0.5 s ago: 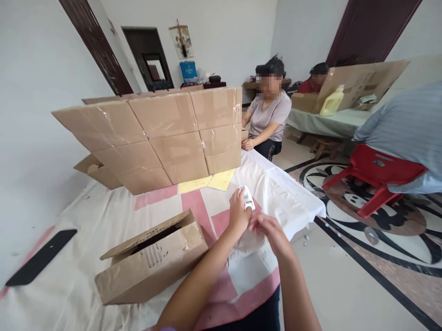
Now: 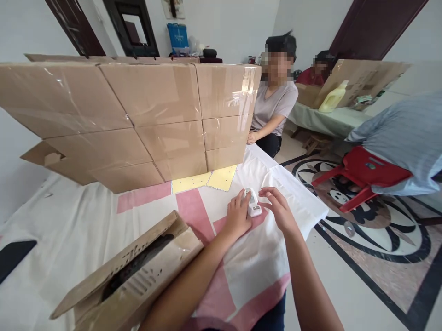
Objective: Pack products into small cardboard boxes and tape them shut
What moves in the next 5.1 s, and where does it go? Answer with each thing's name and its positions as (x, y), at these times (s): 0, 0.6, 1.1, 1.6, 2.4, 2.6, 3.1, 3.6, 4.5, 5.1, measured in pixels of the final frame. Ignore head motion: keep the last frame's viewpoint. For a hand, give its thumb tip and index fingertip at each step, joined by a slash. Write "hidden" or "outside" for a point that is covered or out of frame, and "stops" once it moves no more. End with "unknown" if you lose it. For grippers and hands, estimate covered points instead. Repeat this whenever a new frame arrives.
left hand: (246, 215)/(250, 192) (244, 213)/(251, 193) (245, 211)/(250, 194) (244, 210)/(250, 192) (244, 209)/(249, 190) (246, 208)/(250, 191) (256, 214)/(252, 192) (257, 215)/(251, 191) (258, 217)/(252, 191) (259, 218)/(251, 189)
right hand: (267, 192)/(262, 191) (256, 184)/(255, 187) (264, 201)/(266, 204) (256, 206)/(258, 208) (247, 202)/(255, 204) (248, 202)/(259, 202) (255, 204)/(258, 205) (256, 215)/(259, 221) (257, 220)/(258, 225) (256, 218)/(252, 223)

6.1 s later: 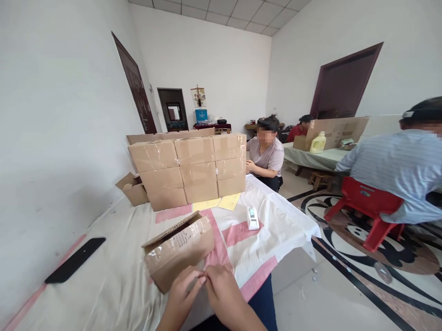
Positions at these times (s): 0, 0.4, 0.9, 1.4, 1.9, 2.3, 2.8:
strip of clear tape: (204, 273) (182, 278) (171, 239) (171, 236) (171, 237) (168, 240) (174, 234)
left hand: (204, 276)/(205, 283) (146, 289)/(149, 297) (152, 255)/(150, 262) (154, 245)/(149, 253) (151, 243)/(147, 248) (147, 276)/(153, 265) (146, 266)/(153, 249)
right hand: (207, 278)/(202, 285) (217, 262)/(216, 266) (188, 229)/(181, 224) (189, 229)/(182, 224) (189, 229)/(182, 225) (189, 229)/(182, 225) (191, 232)/(188, 218)

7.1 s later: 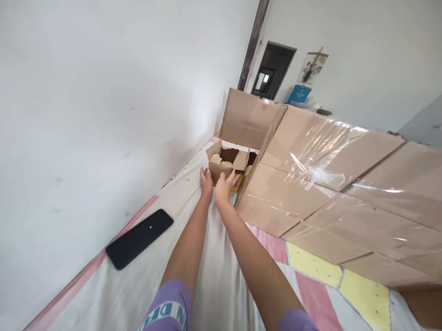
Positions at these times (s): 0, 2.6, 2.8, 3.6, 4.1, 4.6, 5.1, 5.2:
small cardboard box with old tape patches: (224, 164) hidden outside outside outside outside outside outside
yellow snack carton: (237, 183) hidden outside outside outside hidden hidden hidden

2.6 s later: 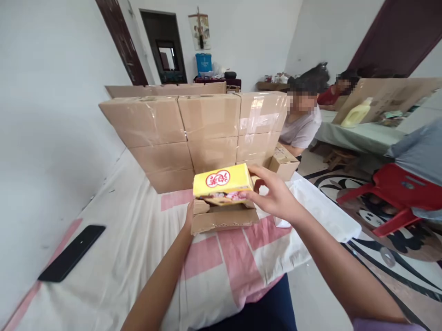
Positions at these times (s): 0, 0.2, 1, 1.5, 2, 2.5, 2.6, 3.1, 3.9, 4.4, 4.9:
small cardboard box with old tape patches: hidden (229, 211) (224, 214) (226, 214) (224, 211) (226, 219) (226, 221) (217, 231) (223, 217) (218, 218) (218, 218)
white tape dispenser: (282, 222) (282, 222) (282, 222) (282, 222) (282, 222) (282, 222) (282, 222) (282, 222) (282, 222) (285, 207) (283, 216)
yellow snack carton: (222, 183) (209, 195) (204, 205) (203, 206) (218, 211) (218, 211) (218, 211) (218, 211) hidden hidden hidden
right hand: (243, 193)/(240, 170) (223, 195)/(219, 186) (215, 212)/(215, 205) (214, 211)/(214, 205) (250, 197)/(244, 196) (252, 195)/(249, 180) (253, 199)/(248, 183) (253, 238)/(251, 198) (256, 206)/(254, 196) (302, 208)/(296, 209) (297, 194)/(289, 195)

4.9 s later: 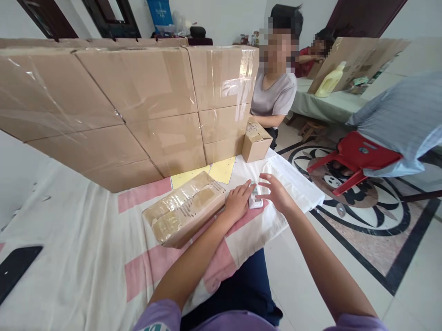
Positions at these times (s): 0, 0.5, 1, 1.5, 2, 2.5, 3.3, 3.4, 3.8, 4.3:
left hand: (247, 197)/(256, 185) (247, 198)/(255, 184) (245, 200)/(255, 185) (245, 201)/(256, 185) (248, 204)/(255, 184) (256, 209)/(257, 187) (252, 209)/(259, 196) (250, 208)/(258, 199) (250, 208)/(260, 204) (258, 209)/(261, 204)
right hand: (267, 174)/(261, 175) (261, 181)/(260, 180) (257, 193)/(260, 198) (256, 193)/(263, 195) (254, 186)/(255, 193) (260, 197)/(263, 202) (259, 206)/(258, 214) stops

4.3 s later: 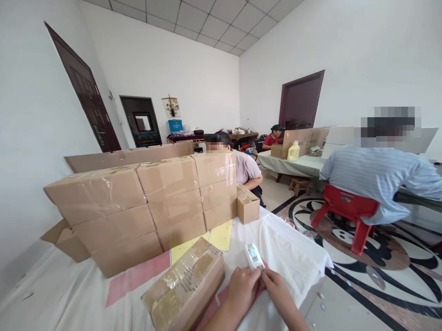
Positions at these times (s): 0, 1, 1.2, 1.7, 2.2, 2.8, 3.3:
left hand: (261, 278)/(263, 271) (255, 289)/(261, 266) (254, 285)/(261, 268) (255, 277)/(262, 271) (257, 279)/(263, 267) (256, 281)/(264, 269) (259, 281)/(258, 263)

